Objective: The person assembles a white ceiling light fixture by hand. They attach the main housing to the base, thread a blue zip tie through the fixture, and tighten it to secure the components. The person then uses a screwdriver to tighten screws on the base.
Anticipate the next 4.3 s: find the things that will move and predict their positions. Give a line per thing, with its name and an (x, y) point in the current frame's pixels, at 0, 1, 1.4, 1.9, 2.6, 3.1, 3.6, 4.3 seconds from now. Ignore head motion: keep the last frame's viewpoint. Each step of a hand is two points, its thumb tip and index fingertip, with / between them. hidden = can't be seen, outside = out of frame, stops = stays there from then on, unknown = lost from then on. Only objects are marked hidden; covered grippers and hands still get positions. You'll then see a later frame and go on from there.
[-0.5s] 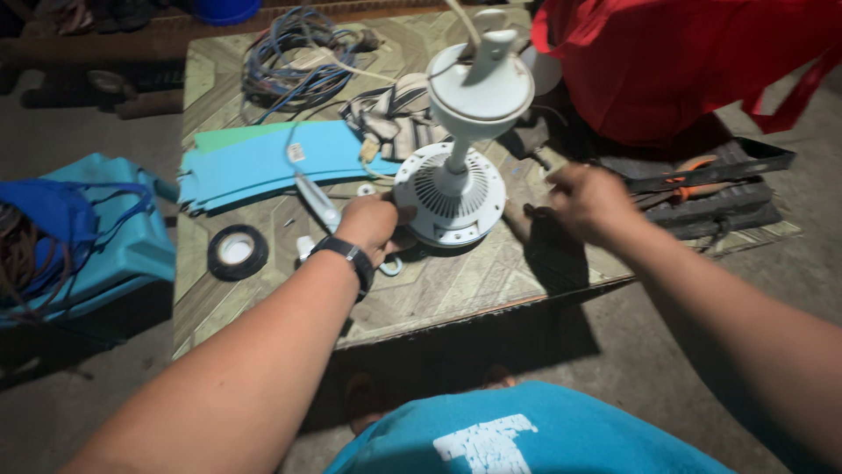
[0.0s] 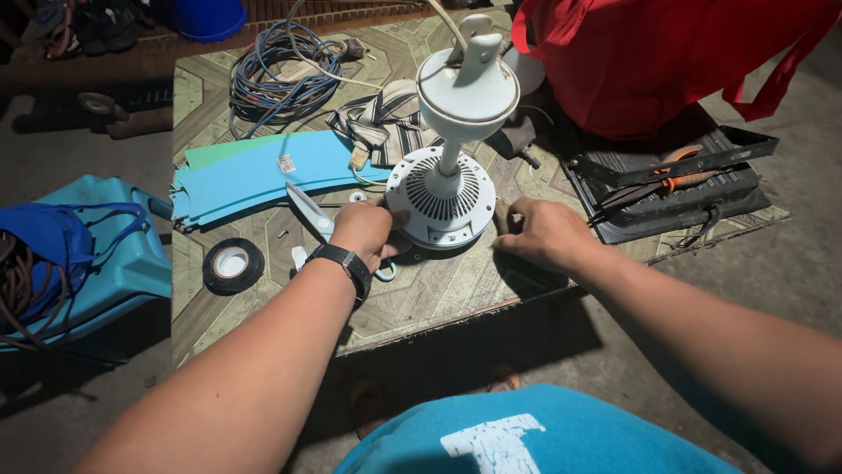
orange and black screwdriver: (504, 220) (523, 185) (520, 186) (518, 185) (505, 191) (497, 191) (484, 199) (491, 192)
right hand: (499, 244)/(518, 218) (543, 159)/(551, 146) (539, 161)/(546, 147) (537, 160)/(544, 147) (511, 162)/(542, 146) (503, 168)/(512, 150) (489, 186)/(489, 152) (506, 159)/(506, 132)

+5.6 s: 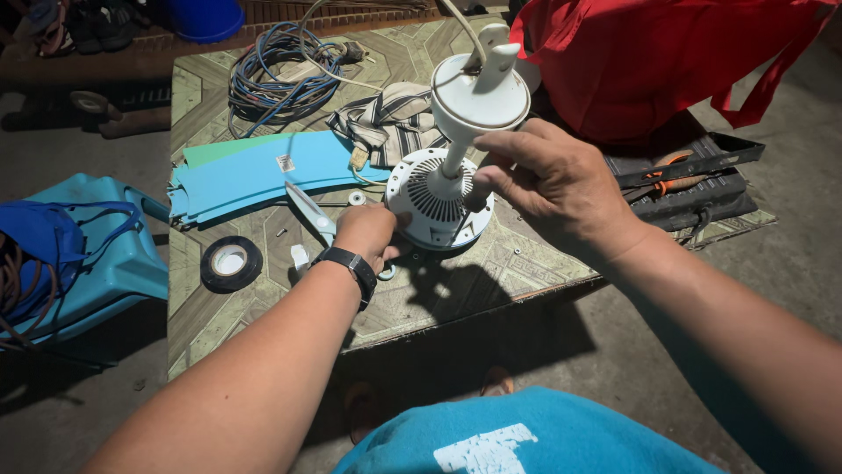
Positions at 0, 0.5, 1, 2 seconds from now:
right hand: (481, 178)/(476, 142) (489, 180)/(481, 140) (495, 180)/(488, 144) (513, 188)/(495, 143)

